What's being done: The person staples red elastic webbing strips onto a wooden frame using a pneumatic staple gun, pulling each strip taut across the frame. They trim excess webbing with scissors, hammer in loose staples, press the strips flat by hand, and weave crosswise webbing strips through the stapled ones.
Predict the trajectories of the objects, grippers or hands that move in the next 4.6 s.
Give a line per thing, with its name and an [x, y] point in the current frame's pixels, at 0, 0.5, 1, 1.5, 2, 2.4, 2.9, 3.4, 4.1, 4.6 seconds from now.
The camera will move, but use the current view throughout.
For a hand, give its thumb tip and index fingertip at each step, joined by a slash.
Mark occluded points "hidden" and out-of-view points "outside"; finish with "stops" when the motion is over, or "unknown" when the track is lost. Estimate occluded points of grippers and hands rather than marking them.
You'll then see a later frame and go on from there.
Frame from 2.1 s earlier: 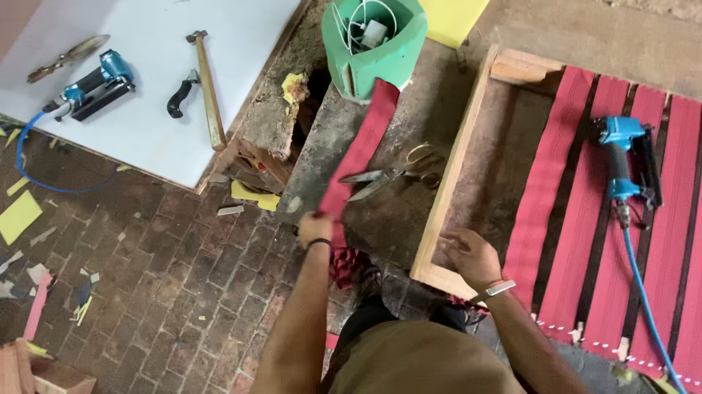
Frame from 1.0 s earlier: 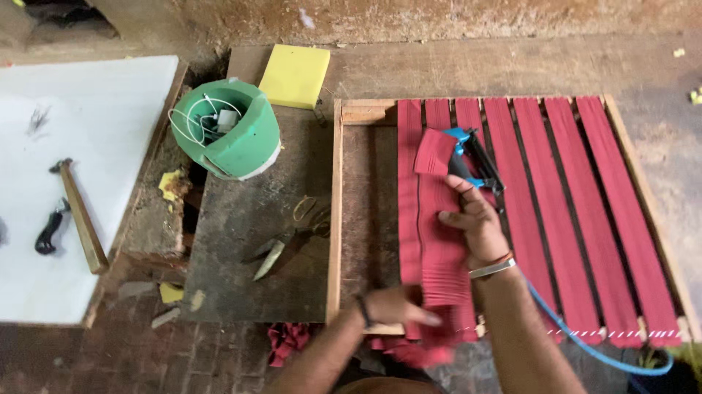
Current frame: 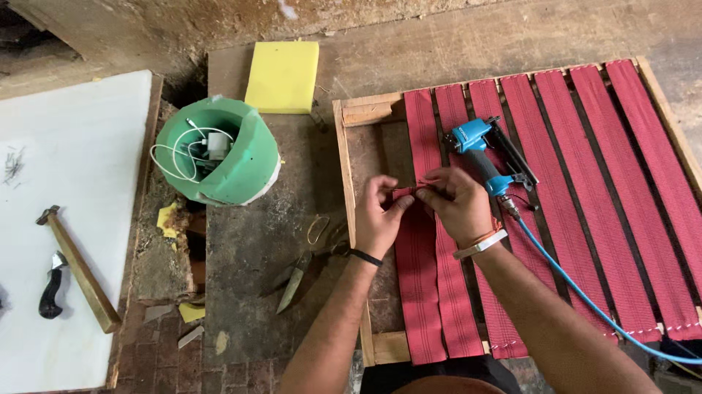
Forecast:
blue pneumatic staple gun: [490, 156] [490, 156] [490, 156] [486, 149] [428, 85] [414, 86] [399, 87] [415, 94] [532, 176] [532, 176]
red webbing strip: [418, 274] [405, 234] [398, 232] [397, 201] [400, 199] [403, 197] [403, 197] [400, 215] stops
red webbing strip: [441, 235] [441, 235] [441, 235] [441, 235] [441, 235] [441, 235] [441, 235] [441, 235] [441, 235] [455, 223]
left hand: [410, 197]/[392, 182] [394, 130]/[390, 117] [381, 133]/[380, 132] [386, 99]/[384, 98] [388, 98]/[387, 98] [389, 99]/[387, 96] [375, 101]/[381, 93] [366, 104]/[360, 91] [441, 214]/[416, 198] [445, 216]/[460, 214]
right hand: [422, 192]/[428, 178] [404, 141]/[403, 119] [406, 148]/[412, 133] [477, 187]/[497, 151] [426, 111]/[434, 114] [417, 107]/[420, 111] [402, 109]/[408, 111] [415, 113]/[426, 123] [477, 362]/[493, 289] [476, 329]/[484, 272]

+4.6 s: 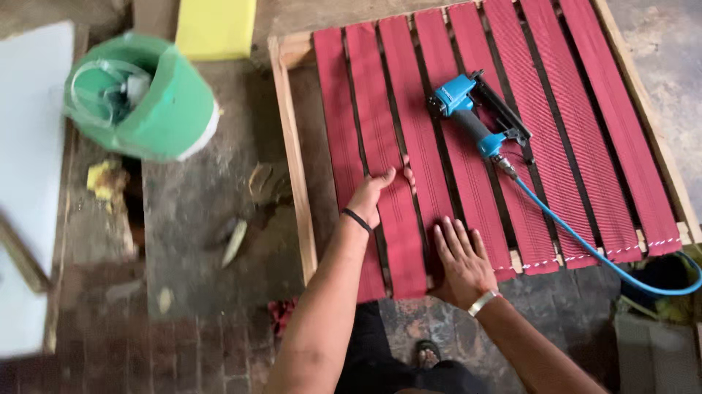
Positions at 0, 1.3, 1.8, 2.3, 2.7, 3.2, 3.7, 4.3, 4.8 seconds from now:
blue pneumatic staple gun: [478, 115] [478, 115] [471, 114] [484, 304] [459, 312] [456, 316] [433, 317] [428, 314] [461, 215]
red webbing strip: [386, 159] [382, 152] [388, 160] [394, 179] [396, 182] [396, 182] [394, 185] [393, 183] [371, 171]
left hand: [392, 166]/[408, 163] [415, 275]/[417, 284] [421, 284]/[424, 296] [426, 284]/[426, 300] [428, 284]/[431, 300] [431, 281]/[421, 293] [431, 292]/[431, 286] [432, 288]/[431, 286] [369, 251]/[373, 241]
right hand: [430, 281]/[436, 223] [428, 252]/[433, 197] [447, 141]/[484, 93] [469, 325]/[483, 328] [451, 332]/[468, 339] [449, 336]/[463, 347] [429, 339]/[447, 349] [427, 336]/[443, 340] [449, 224]/[451, 201]

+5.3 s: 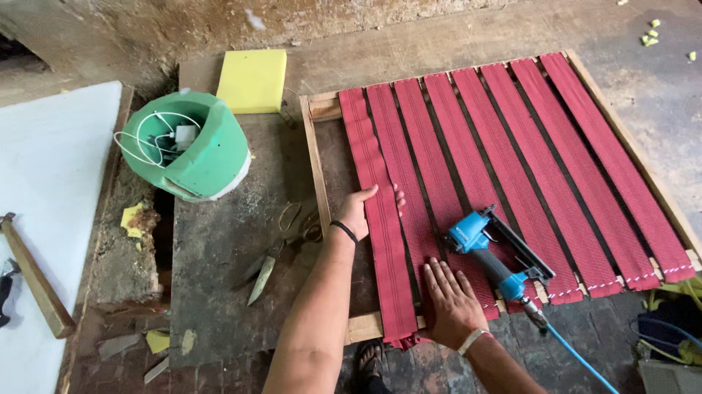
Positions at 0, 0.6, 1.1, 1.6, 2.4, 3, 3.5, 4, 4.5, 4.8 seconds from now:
blue pneumatic staple gun: [496, 252] [496, 252] [496, 252] [496, 252] [476, 340] [460, 361] [438, 371] [442, 371] [500, 331] [521, 240]
red webbing strip: [380, 213] [379, 204] [367, 220] [369, 231] [368, 224] [369, 228] [372, 229] [372, 229] [362, 215] [362, 210]
wooden frame with red webbing: [483, 186] [483, 186] [483, 186] [483, 186] [483, 186] [483, 186] [483, 186] [483, 186] [466, 195] [467, 172]
left hand: [376, 185]/[388, 187] [394, 275]/[407, 284] [405, 312]/[419, 323] [413, 315]/[418, 330] [433, 339]/[439, 348] [439, 340]/[442, 354] [444, 348]/[442, 346] [444, 345]/[441, 348] [427, 338]/[422, 332] [406, 327]/[403, 323]
right hand: [415, 330]/[426, 263] [408, 299]/[412, 250] [418, 315]/[415, 256] [425, 320]/[417, 256] [479, 360]/[480, 342] [462, 385]/[470, 379] outside outside [509, 362]/[510, 311] [503, 260]/[489, 229]

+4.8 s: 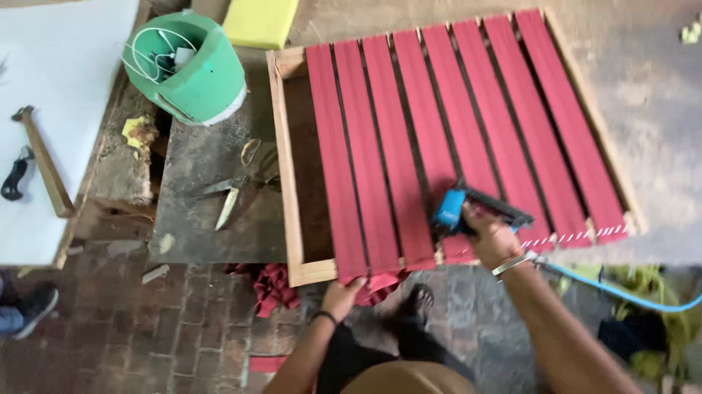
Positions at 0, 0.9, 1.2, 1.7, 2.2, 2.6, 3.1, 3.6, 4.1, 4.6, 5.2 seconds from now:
blue pneumatic staple gun: [474, 216] [473, 221] [473, 221] [467, 227] [469, 234] stops
brass-handled scissors: [240, 181] [240, 181] [240, 181] [240, 181] [240, 181] [245, 183] [250, 195] [367, 264] [429, 298] [450, 276] [422, 268]
red webbing strip: [365, 158] [365, 158] [365, 158] [365, 158] [365, 158] [365, 158] [365, 158] [365, 158] [365, 158] [365, 158] [367, 185]
wooden frame with red webbing: [437, 142] [440, 136] [461, 150] [464, 148] [458, 162] [447, 174] stops
left hand: [363, 278]/[363, 275] [372, 247]/[314, 226] [371, 252]/[315, 224] [371, 250]/[323, 218] [355, 259]/[340, 236] [267, 186]/[243, 171] [256, 208]/[252, 217] [345, 271]/[338, 269] [386, 292]/[390, 283] [378, 276]/[364, 273] [375, 282]/[370, 282]
right hand: [463, 235]/[457, 204] [516, 182]/[548, 178] [529, 213]/[547, 216] [478, 237]/[495, 212] [406, 276]/[414, 226] [417, 284]/[422, 235] [423, 256]/[430, 223] [404, 249]/[399, 240] [448, 325]/[461, 308] [486, 297]/[504, 290] [451, 284]/[466, 280]

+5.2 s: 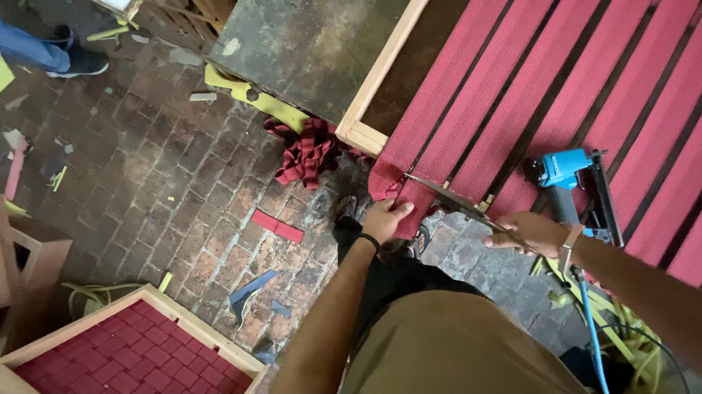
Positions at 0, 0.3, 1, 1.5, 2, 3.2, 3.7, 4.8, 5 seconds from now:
brass-handled scissors: [474, 212] [474, 211] [463, 210] [468, 220] [450, 201] [418, 190] [356, 141] [346, 16] [343, 38]
red webbing strip: [441, 77] [441, 77] [441, 77] [444, 70] [442, 72] [469, 29] stops
red webbing strip: [478, 90] [479, 88] [483, 85] [504, 52] stops
red webbing strip: hidden hidden hidden hidden hidden [368, 203] [243, 63] [346, 48] [351, 46]
left hand: [411, 205]/[403, 204] [409, 206]/[404, 206] [407, 204]/[398, 205] [385, 194]/[374, 180] [380, 189]/[383, 183] [366, 197]/[368, 193] outside outside outside
right hand: [487, 245]/[503, 250] [485, 242]/[503, 247] [469, 236]/[488, 242] [481, 254]/[496, 255] [462, 229]/[472, 234] [433, 219]/[450, 223] [382, 172]/[390, 166] [357, 77]/[372, 100] [346, 86]/[357, 105]

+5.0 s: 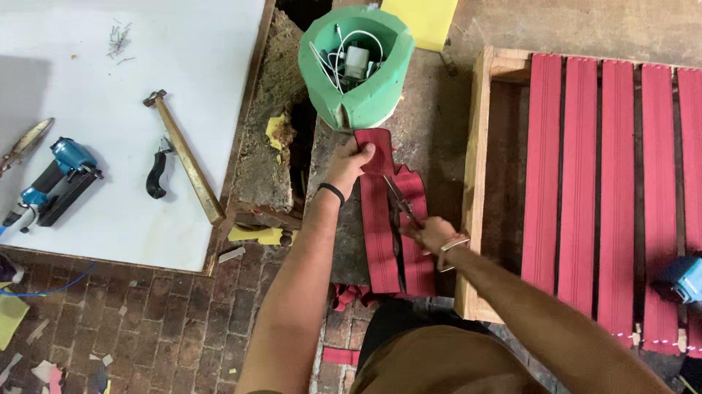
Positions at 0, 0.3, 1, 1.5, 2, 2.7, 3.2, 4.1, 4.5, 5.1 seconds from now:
blue pneumatic staple gun: [682, 280] [682, 280] [682, 280] [682, 280] [682, 280] [682, 280] [682, 280] [682, 280] [695, 311] [629, 190]
brass-handled scissors: [405, 208] [388, 226] [397, 227] [397, 227] [397, 227] [397, 227] [397, 227] [397, 227] hidden hidden
red webbing strip: [410, 208] [401, 202] [503, 252] [528, 267] [569, 292] [512, 243] [526, 261] [497, 263] [477, 203] [485, 185]
left hand: [370, 147]/[371, 142] [368, 162]/[371, 170] [518, 220]/[525, 221] [528, 233]/[533, 224] [584, 249]/[588, 236] [510, 164]/[510, 158] [547, 174]/[557, 162] [504, 167]/[506, 169] [483, 76]/[485, 75] [493, 68]/[492, 63]
right hand: [403, 231]/[418, 242] [378, 237]/[380, 234] [449, 315]/[449, 290] [523, 312]/[517, 315] [572, 277]/[563, 282] [544, 216]/[569, 195] [561, 186]/[564, 172] [588, 227]/[594, 216] [647, 323]/outside [599, 206]/[609, 219]

